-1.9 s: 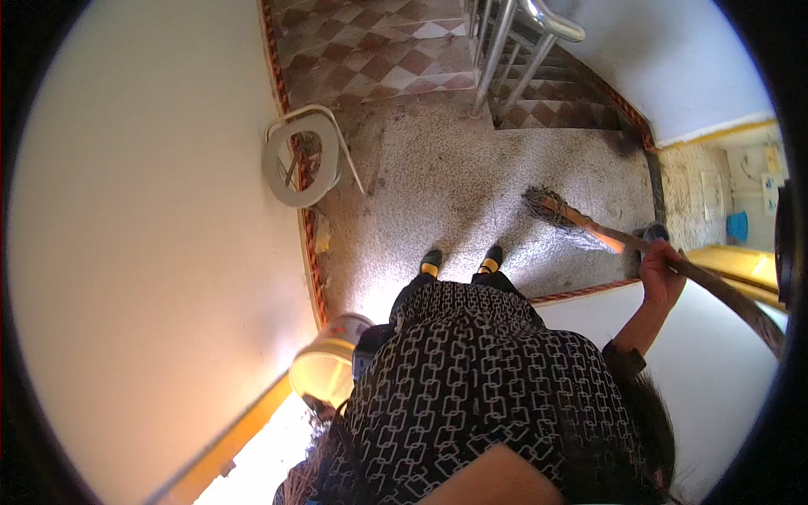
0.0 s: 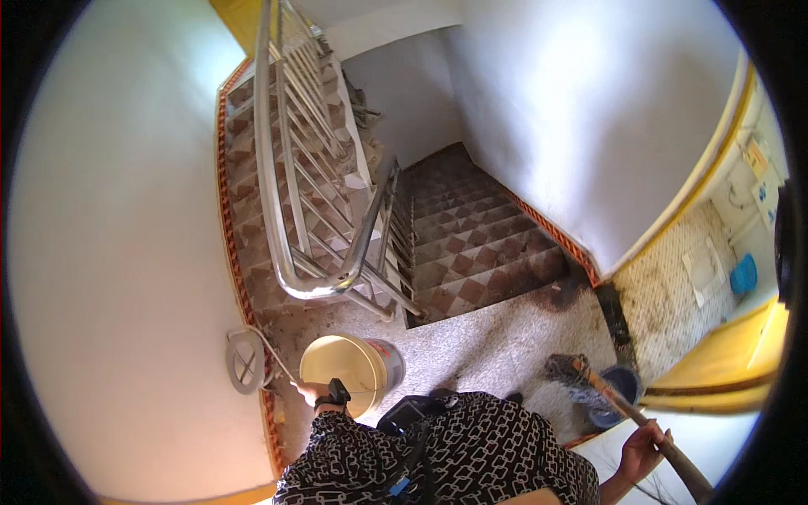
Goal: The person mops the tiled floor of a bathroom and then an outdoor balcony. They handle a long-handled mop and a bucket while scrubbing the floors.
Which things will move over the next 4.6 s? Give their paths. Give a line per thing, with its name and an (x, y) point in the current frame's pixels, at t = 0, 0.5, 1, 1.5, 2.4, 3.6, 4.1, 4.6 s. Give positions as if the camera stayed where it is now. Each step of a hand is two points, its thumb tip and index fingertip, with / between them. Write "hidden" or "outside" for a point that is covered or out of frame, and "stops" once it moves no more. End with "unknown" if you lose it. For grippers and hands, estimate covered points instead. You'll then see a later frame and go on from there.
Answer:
wooden-handled string mop: (625, 408) (642, 387) (654, 387) (659, 392) (699, 407) (694, 401) (726, 346) (736, 312)
cream plastic bucket: (350, 374) (380, 396) (393, 396) (403, 367) (538, 281) (683, 284) (670, 239) (667, 231)
left hand: (299, 378)/(314, 368) (339, 399)/(354, 396) (350, 399)/(361, 405) (362, 360)/(368, 372) (540, 250)/(538, 266) (704, 255)/(697, 258) (699, 221)/(693, 223) (687, 220)/(680, 221)
right hand: (671, 427)/(662, 438) (692, 402)/(686, 409) (696, 404)/(690, 402) (694, 407)/(686, 401) (705, 424)/(699, 416) (689, 427)/(681, 419) (728, 370)/(720, 364) (745, 333)/(737, 333)

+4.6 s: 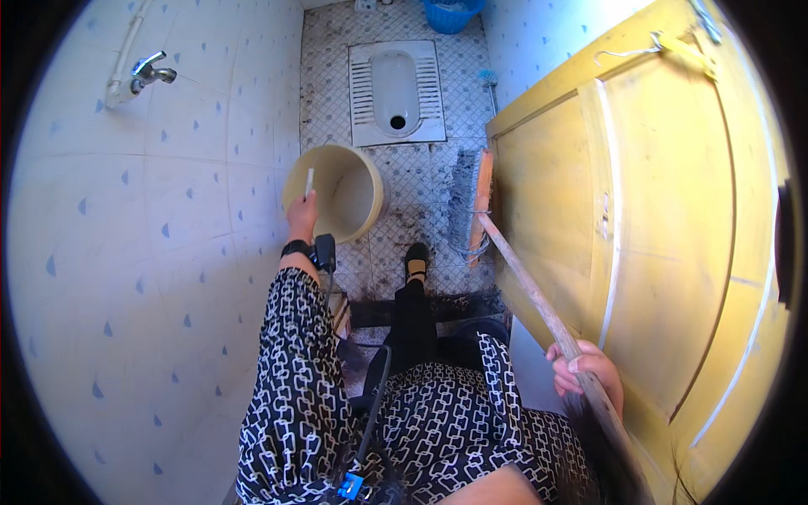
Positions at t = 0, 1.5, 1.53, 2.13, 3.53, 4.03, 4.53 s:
wooden-handled string mop: (528, 284) (514, 314) (513, 315) (509, 334) (439, 304) (389, 275) (355, 265)
cream plastic bucket: (335, 193) (343, 172) stops
metal tap handle: (148, 62) (186, 75) (188, 73) (179, 80) hidden hidden hidden
left hand: (317, 188)/(317, 199) (191, 75)/(185, 70) (194, 74)/(188, 71) (187, 63)/(178, 68) (310, 337)/(310, 340) (334, 379)/(337, 380) (347, 398)/(350, 398)
right hand: (578, 361)/(556, 359) (556, 379)/(530, 373) (556, 381)/(529, 374) (547, 381)/(520, 380) (557, 421)/(503, 387) (449, 307)/(423, 306) (407, 277)/(390, 288)

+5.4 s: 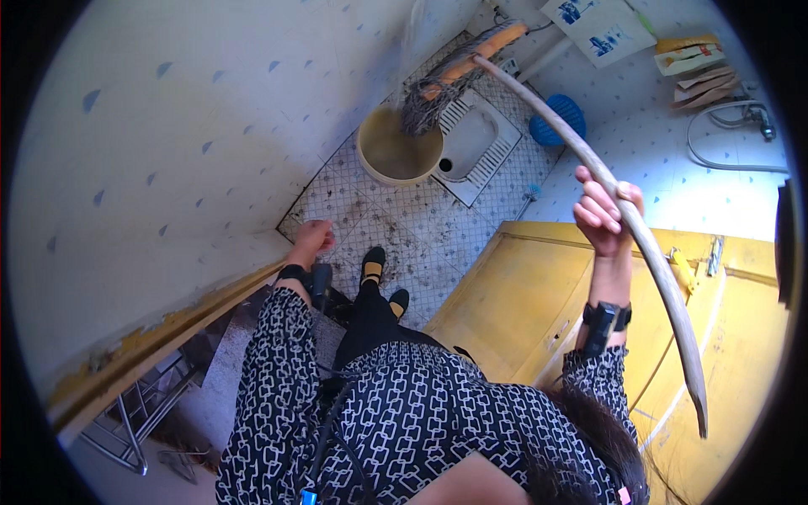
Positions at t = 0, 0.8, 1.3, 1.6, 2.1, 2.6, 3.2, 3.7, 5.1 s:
wooden-handled string mop: (555, 122) (551, 104) (509, 114) (466, 138) (439, 205) (461, 215) (453, 204) (483, 192) (464, 187)
cream plastic bucket: (399, 144) (400, 148) (378, 172) (360, 189) stops
left hand: (329, 220)/(330, 228) (379, 170)/(379, 179) (352, 198)/(352, 199) (329, 221)/(322, 229) (209, 326)/(204, 325) (113, 360)/(106, 416) (159, 359)/(127, 426) (164, 367)/(125, 431) (142, 335)/(104, 392)
right hand: (624, 185)/(587, 173) (625, 196)/(619, 193) (567, 174)/(540, 162) (508, 172)/(485, 170) (458, 217)/(457, 225) (489, 253)/(495, 253) (480, 241)/(483, 247) (526, 234)/(528, 234) (504, 212)/(502, 217)

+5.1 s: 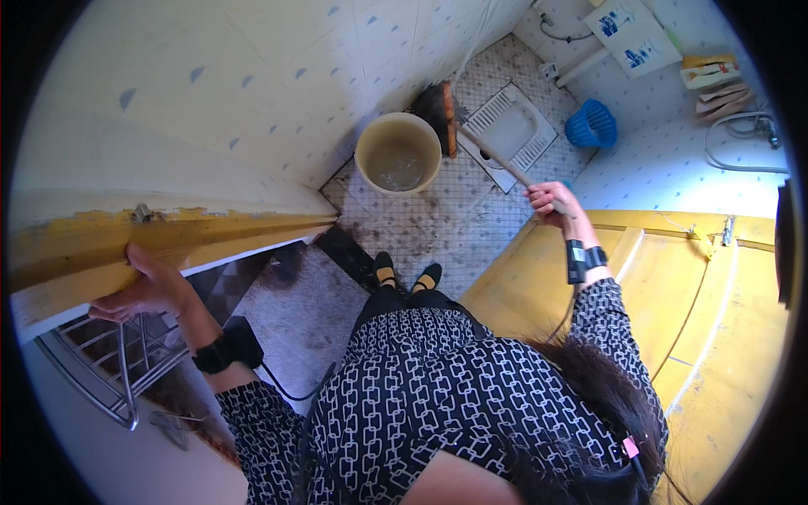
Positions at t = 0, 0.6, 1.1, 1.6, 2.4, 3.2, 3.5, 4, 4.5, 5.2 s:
wooden-handled string mop: (492, 154) (476, 172) (488, 167) (498, 141) (487, 175) (475, 170) (476, 168) (465, 172) (464, 175) (458, 171)
left hand: (135, 242)/(91, 295) (127, 240)/(86, 296) (126, 235)/(87, 289) (129, 235)/(85, 284) (453, 202)/(454, 210) (478, 235)/(475, 239) (466, 206)/(463, 212) (462, 225)/(462, 228) (460, 201)/(458, 215) (372, 182)/(372, 184)
right hand: (533, 186)/(530, 191) (501, 237)/(504, 235) (524, 212)/(532, 214) (561, 223)/(566, 222) (492, 232)/(495, 228) (458, 309)/(476, 295) (459, 270)/(477, 258) (457, 281)/(472, 268) (460, 254)/(461, 252) (463, 261)/(466, 257)

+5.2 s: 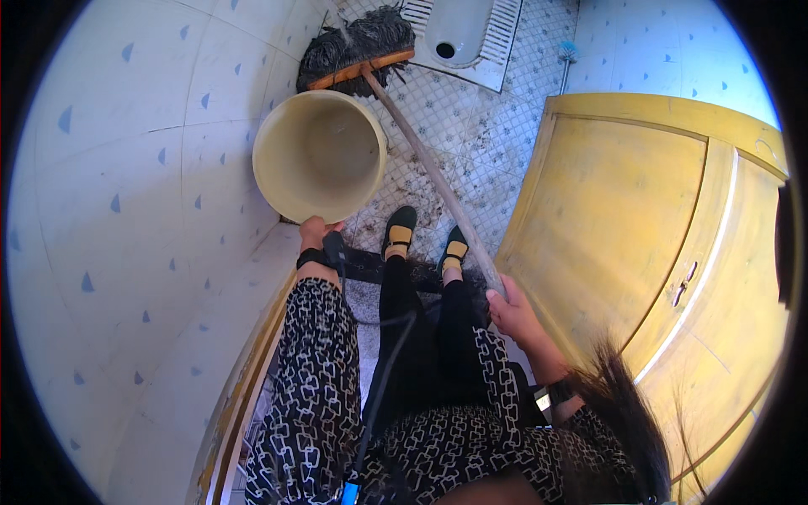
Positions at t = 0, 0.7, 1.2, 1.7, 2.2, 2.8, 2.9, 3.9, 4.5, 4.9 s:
wooden-handled string mop: (419, 149) (399, 158) (428, 143) (435, 155) (424, 156) (448, 160) (445, 161) (431, 163) (441, 138) (439, 166)
cream plastic bucket: (319, 158) (333, 211) stops
left hand: (324, 209)/(327, 207) (375, 233)/(366, 233) (460, 198)/(460, 211) (447, 195)/(451, 205) (462, 215)/(463, 228) (455, 200)/(457, 203) (453, 200)/(456, 202) (429, 183)/(437, 195) (470, 188)/(472, 208) (440, 193)/(446, 211)
right hand: (488, 293)/(489, 275) (493, 315)/(503, 298) (495, 349)/(501, 328) (477, 323)/(488, 302) (498, 343)/(510, 319) (494, 315)/(501, 289) (496, 322)/(503, 295) (481, 346)/(496, 308) (499, 347)/(508, 321) (484, 337)/(491, 324)

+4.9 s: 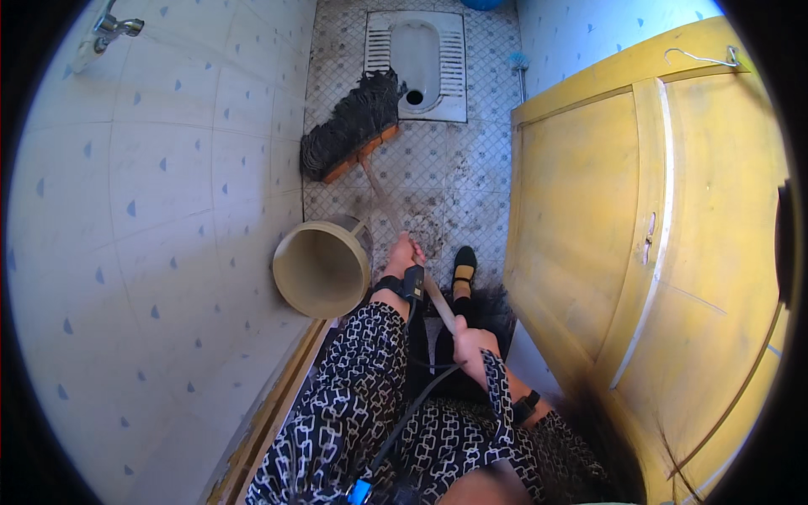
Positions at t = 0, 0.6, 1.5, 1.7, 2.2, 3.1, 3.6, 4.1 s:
wooden-handled string mop: (389, 211) (374, 202) (379, 191) (382, 191) (382, 214) (375, 206) (423, 221) (412, 234)
left hand: (402, 232)/(410, 246) (415, 230)/(423, 250) (424, 224)/(427, 241) (424, 220)/(428, 236) (409, 231)/(412, 243) (420, 246)/(424, 263) (433, 249)/(441, 258) (365, 271)/(368, 272)
right hand: (456, 343)/(461, 332) (516, 340)/(510, 318) (495, 336)/(491, 315) (502, 326)/(497, 305) (481, 328)/(475, 307) (499, 354)/(496, 333) (477, 335)/(478, 316) (465, 313)/(464, 317)

